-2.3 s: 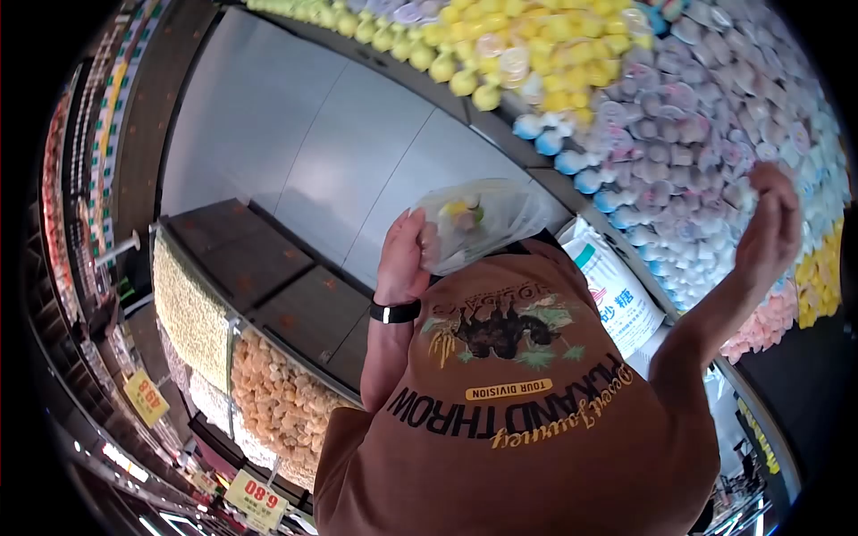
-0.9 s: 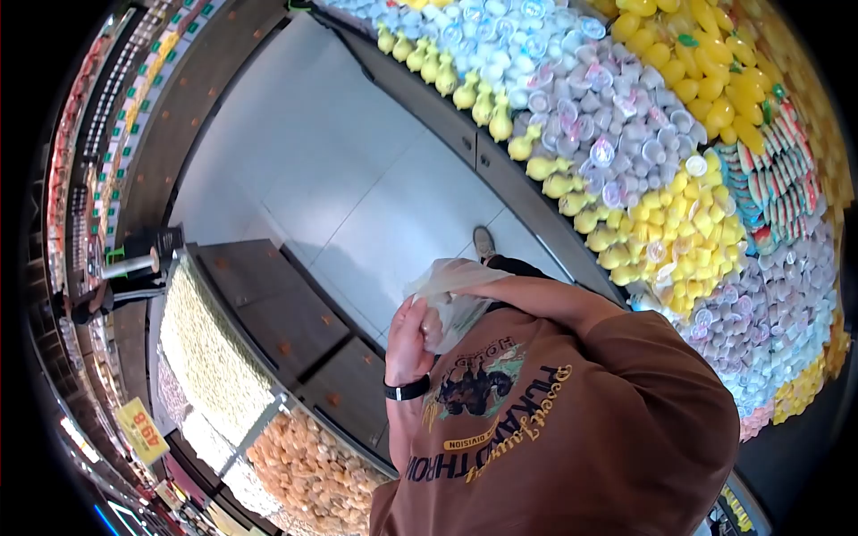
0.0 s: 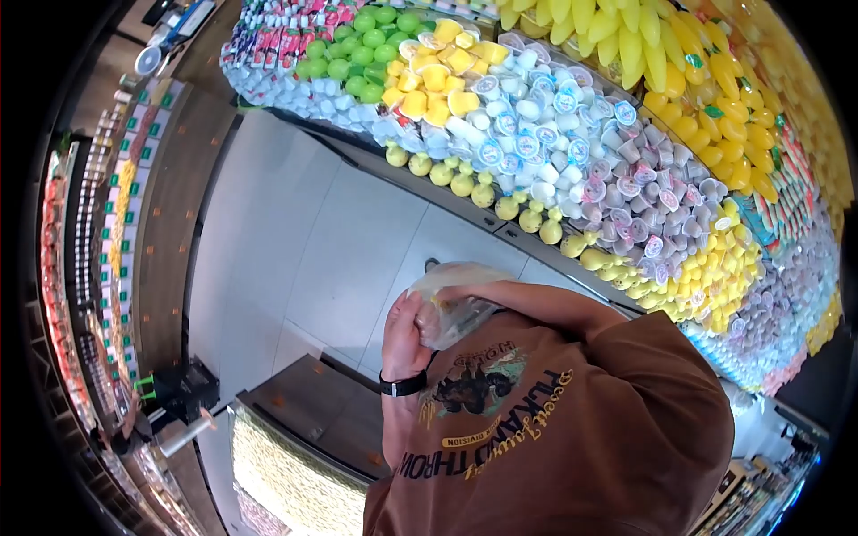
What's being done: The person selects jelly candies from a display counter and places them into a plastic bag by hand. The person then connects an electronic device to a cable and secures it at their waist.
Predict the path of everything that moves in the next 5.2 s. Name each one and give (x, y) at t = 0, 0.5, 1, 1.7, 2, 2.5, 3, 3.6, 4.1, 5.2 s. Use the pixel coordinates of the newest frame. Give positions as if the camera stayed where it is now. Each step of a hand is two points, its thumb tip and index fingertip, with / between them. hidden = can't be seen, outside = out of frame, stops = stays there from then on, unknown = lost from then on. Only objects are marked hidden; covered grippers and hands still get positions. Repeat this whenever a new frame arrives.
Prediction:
clear plastic bag: (456, 303) (368, 255) (366, 240) (379, 263) (373, 259) (390, 255) (384, 261) (375, 245) (385, 247) (488, 270)
small white jelly cup: hidden (415, 236) (535, 87) hidden hidden hidden hidden hidden hidden hidden
small yellow jelly cup: hidden hidden hidden hidden hidden hidden hidden hidden (406, 244) (700, 271)
left hand: (415, 290)/(421, 302) (326, 241)/(326, 258) (311, 237)/(312, 257) (311, 238)/(316, 253) (319, 247)/(340, 236) (330, 227)/(350, 219) (327, 235)/(347, 232) (311, 227)/(328, 225) (345, 225)/(350, 234) (448, 235)/(437, 256)
right hand: (442, 298)/(426, 284) (418, 252)/(409, 232) (532, 88)/(532, 73) (374, 261)/(364, 262) (366, 250)/(356, 245) (376, 257)/(364, 250) (370, 288)/(364, 281) (400, 233)/(393, 219) (408, 250)/(397, 240) (701, 263)/(707, 272)

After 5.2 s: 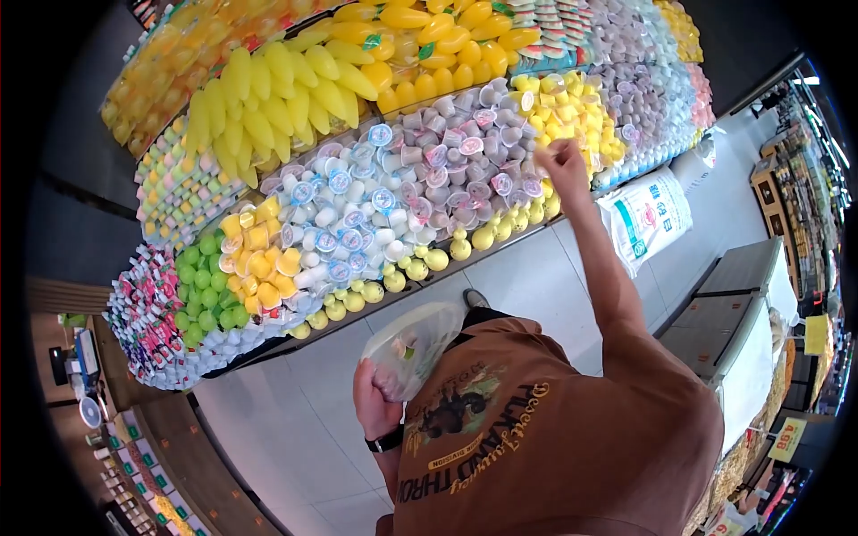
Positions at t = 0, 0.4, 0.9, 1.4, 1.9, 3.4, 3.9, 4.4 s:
clear plastic bag: (410, 347) (442, 329) (443, 326) (423, 348) (422, 353) (416, 347) (409, 351) (393, 377)
small yellow jelly cup: (543, 158) (569, 104) hidden hidden hidden hidden hidden hidden
large orange-yellow jelly cup: hidden hidden hidden hidden hidden (432, 309) (409, 300) (267, 251)
left hand: (365, 357)/(374, 376) (387, 350)/(399, 375) (392, 346)/(404, 356) (377, 363)/(387, 354) (378, 361)/(390, 356) (382, 362)/(392, 348) (373, 367)/(383, 360) (361, 385)/(366, 376)
right hand: (536, 154)/(549, 152) (563, 105)/(564, 97) (562, 101)/(565, 90) (425, 347)/(416, 353) (406, 357)/(390, 351) (447, 316)/(419, 299) (419, 299)/(397, 290) (274, 260)/(255, 246)

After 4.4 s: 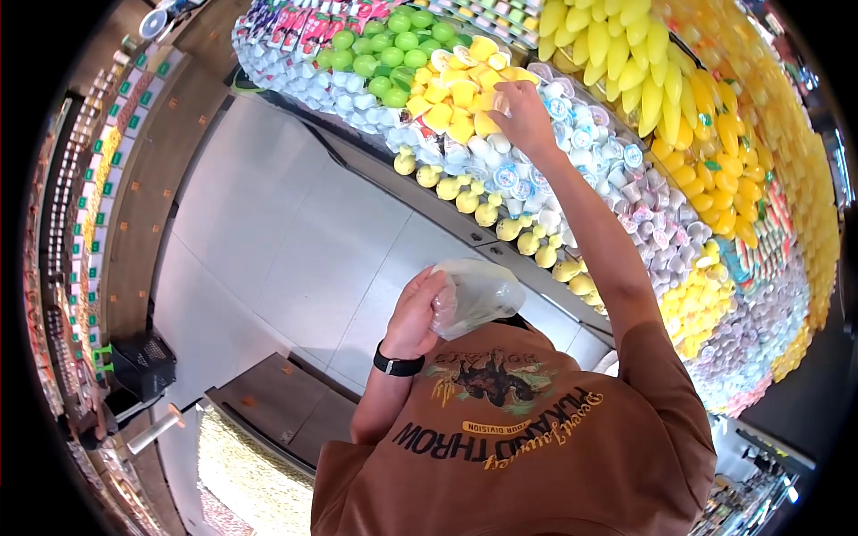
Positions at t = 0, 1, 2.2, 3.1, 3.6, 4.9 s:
clear plastic bag: (475, 296) (471, 296) (505, 296) (507, 290) (508, 307) (494, 305)
small purple jelly cup: hidden hidden hidden (549, 270) (693, 232) hidden
left hand: (443, 269)/(454, 268) (452, 259)/(464, 262) (469, 265)/(475, 274) (463, 271)/(463, 280) (466, 279)/(464, 288) (477, 282)/(486, 278)
right hand: (494, 112)/(500, 86) (447, 281)/(436, 275) (510, 280)/(498, 270) (551, 274)/(541, 263) (690, 243)/(700, 231) (455, 290)/(440, 275)

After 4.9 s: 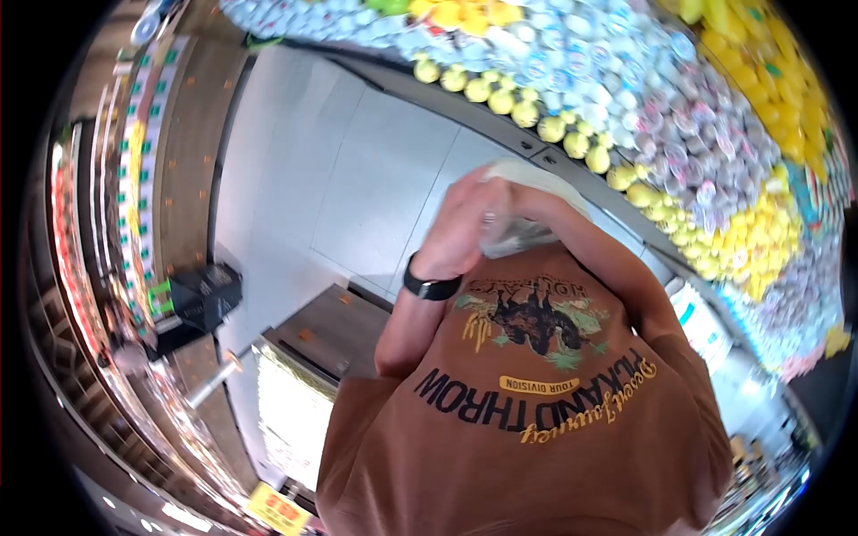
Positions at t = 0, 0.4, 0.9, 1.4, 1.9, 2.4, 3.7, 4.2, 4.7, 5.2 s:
clear plastic bag: (526, 208) (483, 194) (483, 191) (518, 195) (533, 194) (554, 211) (526, 201) (535, 198) (452, 182) (347, 188)
small purple jelly cup: hidden (437, 182) (481, 188) (535, 198) (667, 157) (751, 147) hidden hidden hidden hidden
round green jelly cup: hidden hidden hidden (507, 190) (503, 179) (555, 191) hidden (518, 191) (487, 173) (371, 133)
left hand: (497, 176)/(510, 173) (543, 208)/(528, 225) (542, 200)/(534, 218) (487, 155)/(502, 156) (482, 161)/(478, 179) (493, 167)/(494, 183) (531, 203)/(546, 194) (482, 160)/(498, 159) (401, 155)/(405, 170) (304, 184)/(308, 193)
right hand: (480, 191)/(464, 176) (441, 188)/(441, 172) (477, 171)/(457, 171) (542, 186)/(522, 197) (667, 158)/(670, 151) (750, 139)/(755, 138) (520, 188)/(510, 160) (514, 211)/(517, 183) (500, 167)/(475, 165) (378, 126)/(360, 128)

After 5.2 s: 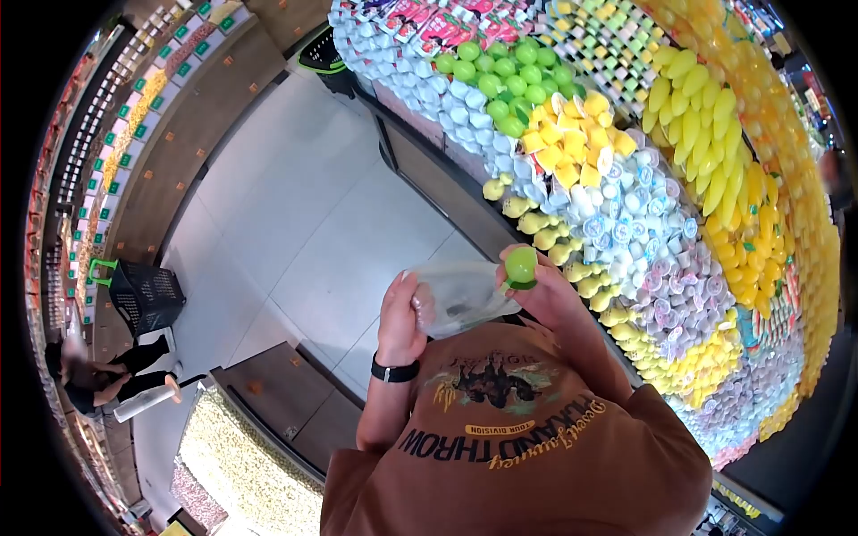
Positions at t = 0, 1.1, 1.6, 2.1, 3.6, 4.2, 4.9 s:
clear plastic bag: (463, 296) (409, 130) (326, 112) (255, 147) (244, 31) (249, 30) (235, 55)
round green jelly cup: (520, 265) (561, 69) hidden hidden hidden hidden hidden
left hand: (412, 274)/(416, 285) (362, 117)/(360, 128) (291, 105)/(297, 109) (276, 261)/(278, 272) (236, 124)/(238, 123) (263, 75)/(263, 78) (252, 12)/(262, 21)
right hand: (539, 267)/(506, 255) (570, 80)/(577, 69) (367, 102)/(361, 83) (281, 107)/(279, 107) (261, 22)/(264, 21) (259, 29)/(261, 28) (228, 72)/(231, 72)

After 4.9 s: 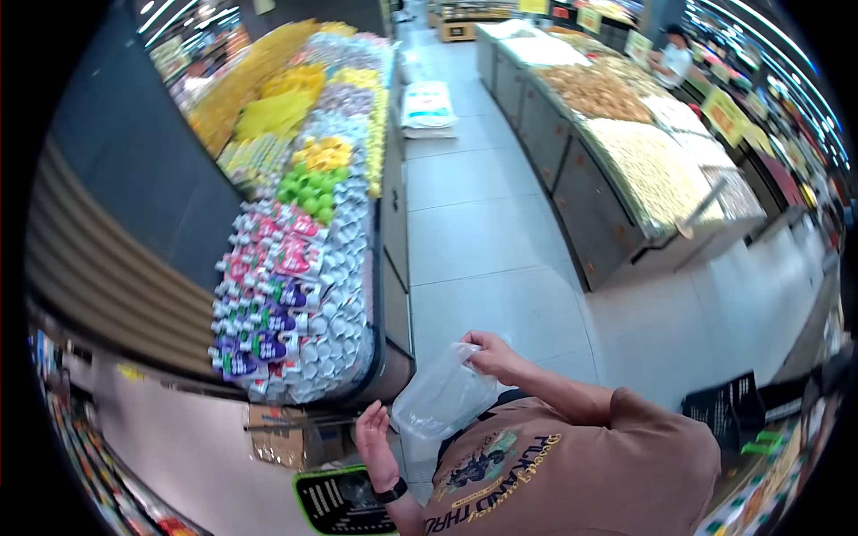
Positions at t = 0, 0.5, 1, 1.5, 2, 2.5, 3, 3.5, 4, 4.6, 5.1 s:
clear plastic bag: (442, 394) (490, 414) (464, 372) (468, 348) (497, 341) (484, 344) (495, 363) (496, 372) (496, 385) (511, 435) (566, 422)
left hand: (375, 429)/(379, 410) (458, 402)/(454, 387) (424, 350)/(424, 353) (428, 329)/(436, 337) (418, 402)/(422, 407) (438, 416)/(437, 422) (446, 401)/(440, 403) (445, 411)/(439, 409) (443, 422)/(438, 420) (445, 436)/(442, 451) (450, 431)/(449, 439)
right hand: (460, 355)/(458, 354) (483, 398)/(481, 391) (481, 354)/(486, 367) (489, 329)/(490, 318) (518, 312)/(516, 319) (499, 332)/(498, 337) (514, 362)/(517, 367) (514, 375)/(519, 381) (513, 392)/(518, 398) (543, 429)/(547, 435) (578, 421)/(582, 429)

